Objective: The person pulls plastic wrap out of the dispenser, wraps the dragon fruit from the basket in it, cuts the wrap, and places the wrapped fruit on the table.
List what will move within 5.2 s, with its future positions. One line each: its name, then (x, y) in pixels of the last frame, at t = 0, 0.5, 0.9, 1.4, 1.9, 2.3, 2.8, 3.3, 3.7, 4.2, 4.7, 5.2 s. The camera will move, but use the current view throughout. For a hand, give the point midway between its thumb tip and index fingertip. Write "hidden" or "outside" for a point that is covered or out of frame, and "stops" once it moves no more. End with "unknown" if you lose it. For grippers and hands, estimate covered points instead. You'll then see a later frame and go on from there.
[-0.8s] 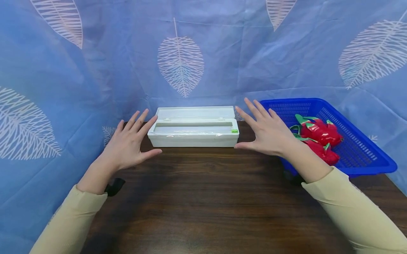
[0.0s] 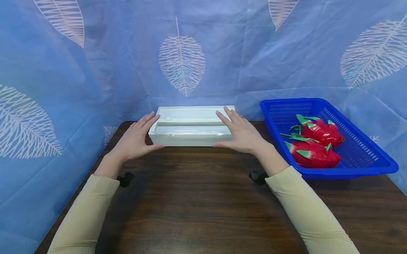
clear plastic wrap: (193, 133) (193, 133) (193, 133) (195, 132) (195, 131) (195, 127) (195, 123) (194, 119) (195, 116) (194, 111) (192, 107) (192, 103)
left hand: (167, 131) (172, 133) (173, 132) (169, 133) (167, 131) (165, 128) (164, 120) (162, 112) (160, 107) (157, 96) (153, 86) (149, 78)
right hand: (220, 128) (223, 132) (227, 135) (232, 133) (233, 128) (233, 122) (234, 114) (235, 106) (236, 100) (237, 90) (238, 81) (240, 71)

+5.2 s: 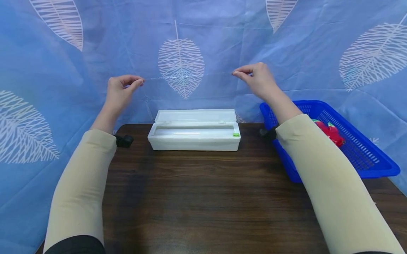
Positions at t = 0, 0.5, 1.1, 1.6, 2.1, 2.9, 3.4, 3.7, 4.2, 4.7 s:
clear plastic wrap: (191, 104) (190, 100) (190, 93) (189, 90) (189, 94) (189, 112) (189, 128) (189, 141) (191, 158) (191, 167)
left hand: (148, 80) (145, 70) (139, 59) (135, 53) (129, 60) (120, 97) (123, 125) (129, 142) (139, 164) (140, 188)
right hand: (239, 73) (240, 63) (242, 51) (245, 45) (247, 52) (251, 95) (251, 115) (250, 136) (245, 158) (244, 181)

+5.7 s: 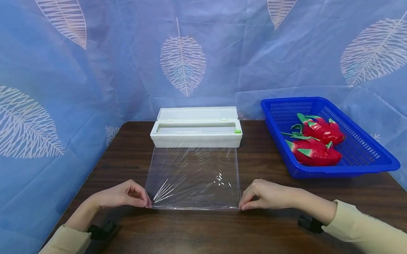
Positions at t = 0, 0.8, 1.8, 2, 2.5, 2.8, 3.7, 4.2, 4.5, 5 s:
left hand: (151, 205) (153, 212) (164, 183) (165, 177) (164, 182) stops
right hand: (245, 211) (248, 223) (246, 202) (249, 192) (266, 172) (284, 155) (313, 141) (313, 144) (311, 145) (309, 147)

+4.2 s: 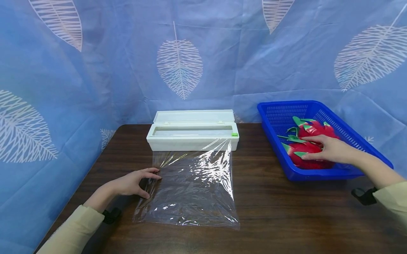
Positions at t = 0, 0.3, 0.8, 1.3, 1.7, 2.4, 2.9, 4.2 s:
red dragon fruit: (311, 156) (311, 155) (311, 155) (311, 155) (315, 149) (307, 127) (254, 130) (193, 162)
right hand: (308, 147) (307, 147) (304, 150) (305, 149) (314, 143) (309, 117) (259, 124) (196, 157)

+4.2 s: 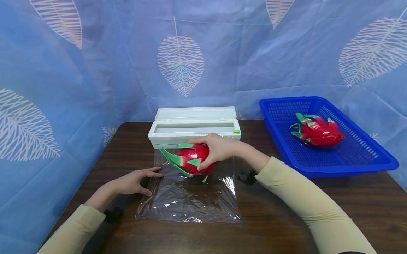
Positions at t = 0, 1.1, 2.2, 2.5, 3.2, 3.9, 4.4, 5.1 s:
clear plastic wrap: (192, 183) (192, 183) (192, 183) (192, 183) (191, 180) (190, 176) (190, 169) (192, 161)
left hand: (163, 185) (163, 185) (157, 209) (154, 213) (151, 206) (155, 209) (146, 191) (160, 156)
right hand: (198, 155) (194, 162) (236, 206) (238, 219) (235, 204) (233, 188) (234, 177) (226, 158)

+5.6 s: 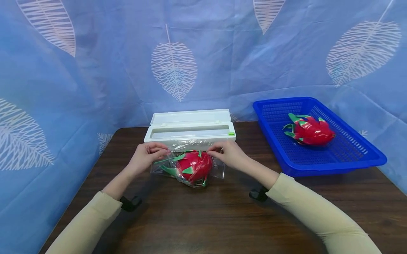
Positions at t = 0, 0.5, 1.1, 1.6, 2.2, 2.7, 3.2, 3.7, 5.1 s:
left hand: (173, 151) (181, 153) (187, 155) (189, 152) (188, 181) (192, 164) (195, 158) (194, 156) (196, 153)

